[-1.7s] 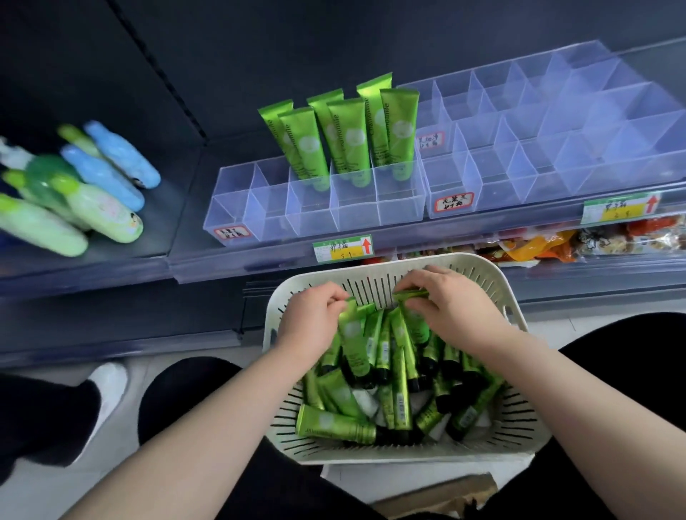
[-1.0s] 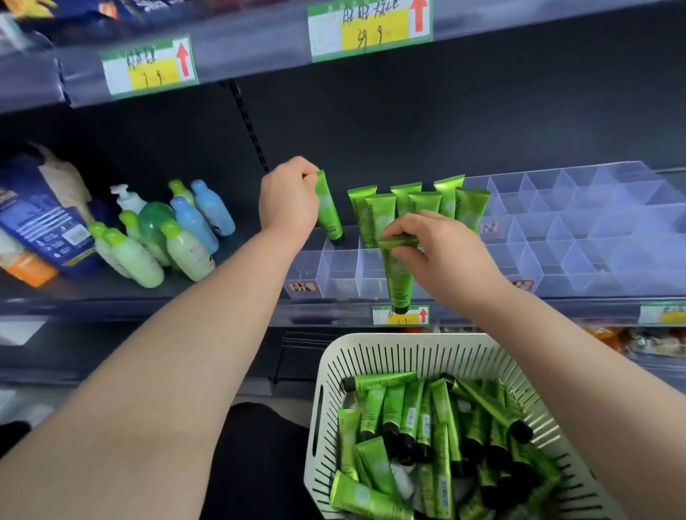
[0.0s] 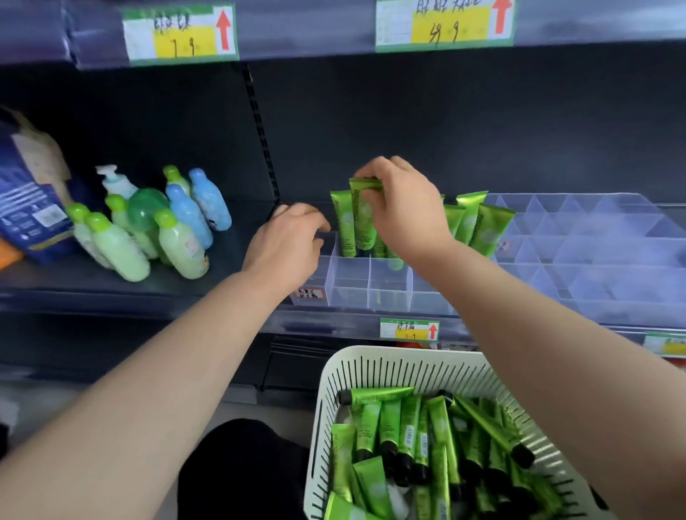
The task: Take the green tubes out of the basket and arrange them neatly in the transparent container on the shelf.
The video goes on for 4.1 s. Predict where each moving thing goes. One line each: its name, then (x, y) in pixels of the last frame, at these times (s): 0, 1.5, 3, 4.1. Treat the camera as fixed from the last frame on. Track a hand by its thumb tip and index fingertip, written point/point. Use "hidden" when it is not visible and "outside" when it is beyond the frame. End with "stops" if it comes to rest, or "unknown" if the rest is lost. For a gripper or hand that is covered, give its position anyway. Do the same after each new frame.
green tube with black cap: (364, 217) (357, 232) stops
green tube with black cap: hidden hidden (482, 413) (378, 260)
left hand: (316, 233)/(324, 223) (405, 382)/(414, 377) (428, 451)/(424, 450) (275, 187)/(291, 175)
right hand: (371, 187)/(358, 173) (491, 394)/(469, 379) (488, 419)/(505, 422) (383, 236)/(370, 215)

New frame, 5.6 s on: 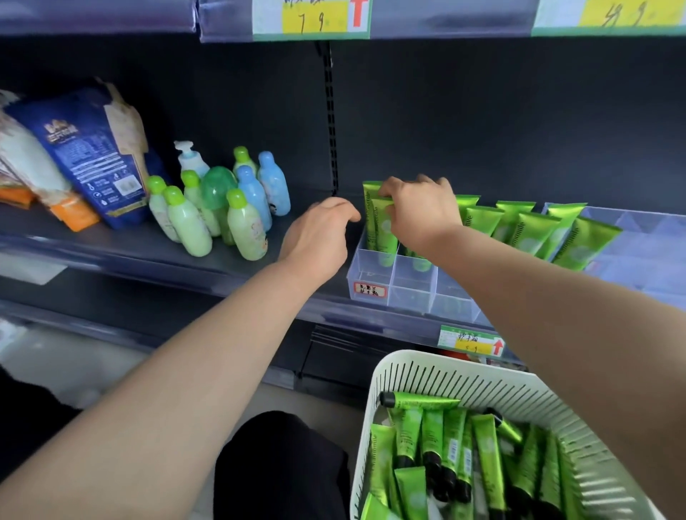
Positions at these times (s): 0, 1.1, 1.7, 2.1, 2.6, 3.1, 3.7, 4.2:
green tube with black cap: hidden (506, 475) (496, 473) (513, 482) (541, 490) (559, 486) (557, 491) (564, 496)
left hand: (330, 225)/(354, 207) (442, 379)/(461, 380) (430, 413)/(439, 405) (436, 455)/(435, 458) (450, 439)/(449, 429) (472, 447)/(463, 423) (469, 467)/(462, 460) (470, 472)/(459, 440)
right hand: (398, 205)/(384, 183) (513, 411)/(499, 387) (495, 449)/(494, 419) (511, 459)/(497, 417) (534, 461)/(520, 419) (555, 458)/(538, 417) (549, 463)/(533, 420) (558, 465)/(535, 422)

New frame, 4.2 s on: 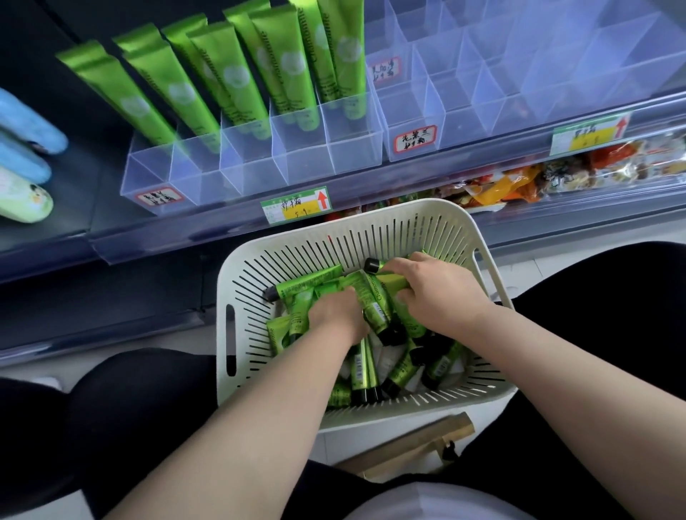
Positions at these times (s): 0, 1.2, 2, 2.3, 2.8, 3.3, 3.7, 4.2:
green tube with black cap: hidden (190, 143) (91, 137) (93, 139) (64, 124) stops
green tube with black cap: (403, 307) (336, 188) (137, 121) (96, 117) (61, 130) (101, 152) (111, 158) (111, 158)
left hand: (355, 321)/(344, 299) (153, 85)/(160, 73) (39, 85)/(64, 80) (50, 96)/(72, 89) outside outside (53, 171)/(85, 156) (292, 301)/(298, 287)
right hand: (401, 284)/(378, 256) (345, 150)/(315, 114) (149, 70)/(108, 29) (111, 68)/(67, 24) (63, 90)/(33, 52) (99, 119)/(77, 89) (168, 153)/(150, 128) (356, 282)/(341, 280)

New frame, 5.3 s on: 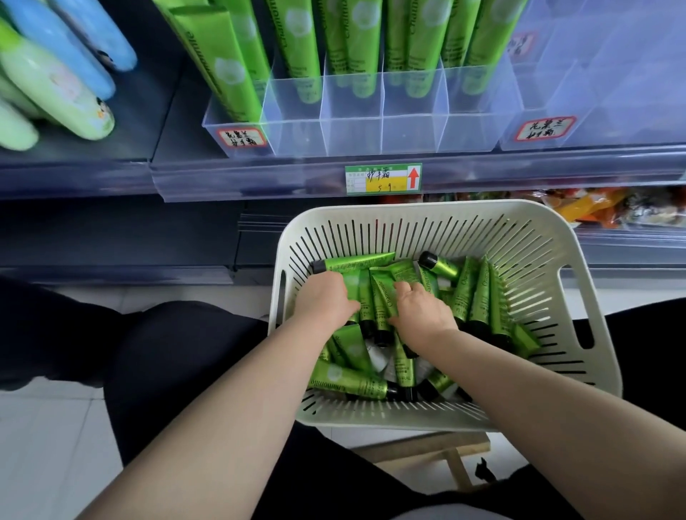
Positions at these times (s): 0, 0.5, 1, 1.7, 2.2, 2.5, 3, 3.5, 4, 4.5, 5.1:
green tube with black cap: hidden (366, 306) (376, 284) outside (300, 54) (292, 38) (283, 11) outside stops
green tube with black cap: (388, 300) (387, 313) (431, 324) (435, 126) (396, 87) (355, 56) (278, 25) (281, 65) (293, 63) stops
green tube with black cap: hidden hidden hidden (417, 297) (417, 297) (417, 297) (417, 297) (417, 297) (417, 297) (417, 297) (395, 298)
left hand: (353, 302)/(342, 301) (367, 312)/(350, 299) (387, 287)/(375, 278) outside outside outside (197, 72)/(240, 44) (228, 112)/(268, 90) (321, 213)/(352, 203) (347, 298)/(359, 286) (375, 305)/(359, 296)
right hand: (399, 316)/(399, 291) (399, 325)/(394, 299) (425, 295)/(423, 281) (443, 87)/(417, 51) (400, 40)/(377, 4) outside outside (281, 16)/outside (391, 224)/(387, 200) (438, 304)/(432, 292) (415, 317)/(409, 283)

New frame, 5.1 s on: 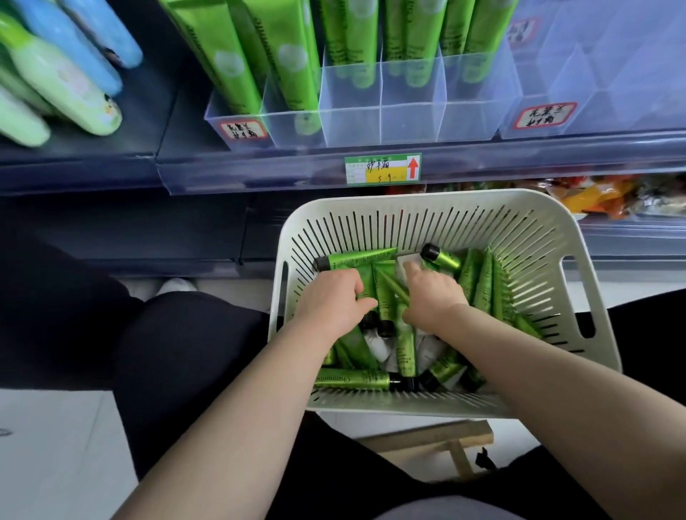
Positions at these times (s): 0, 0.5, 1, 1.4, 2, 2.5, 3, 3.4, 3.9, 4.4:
green tube with black cap: hidden (352, 336) (359, 328) (365, 186) (352, 21) (342, 24) (326, 8) stops
green tube with black cap: (397, 289) (402, 314) (423, 317) (449, 220) (460, 101) (412, 35) (356, 49) (365, 62) (362, 57) (362, 57)
left hand: (376, 296)/(360, 287) (363, 294)/(354, 292) (359, 298)/(361, 292) (363, 135)/(368, 128) outside outside (292, 113)/(306, 83) (313, 118)/(328, 95) (372, 230)/(390, 218) (352, 298)/(364, 280)
right hand: (416, 308)/(411, 275) (389, 298)/(396, 294) (410, 288)/(400, 281) (451, 185)/(432, 178) (479, 24)/(450, 13) outside outside outside (464, 215)/(442, 210) (466, 300)/(452, 269)

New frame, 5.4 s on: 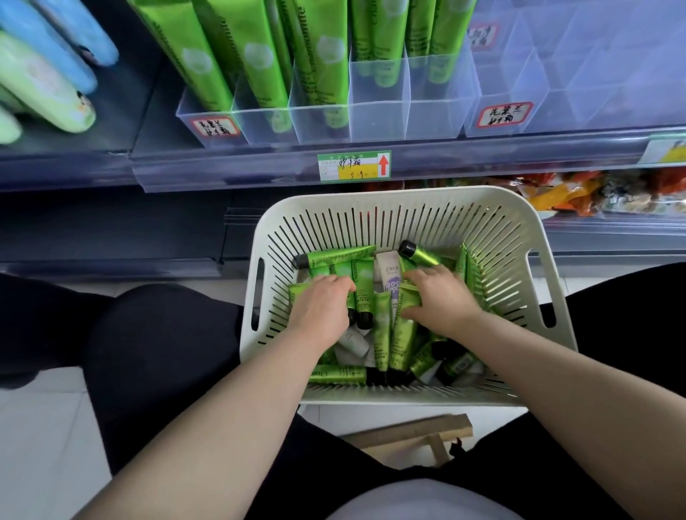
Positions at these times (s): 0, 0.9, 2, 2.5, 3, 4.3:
green tube with black cap: hidden (369, 324) (408, 5) (378, 30) (379, 17) (365, 8)
green tube with black cap: (405, 325) (422, 308) (473, 158) (485, 113) (439, 9) (394, 46)
left hand: (342, 296)/(354, 277) (356, 300)/(384, 266) outside outside outside (335, 192)/(355, 176)
right hand: (398, 311)/(402, 268) (418, 279)/(412, 264) (485, 112)/(459, 89) (503, 49)/(473, 28) outside (413, 153)/(394, 135)

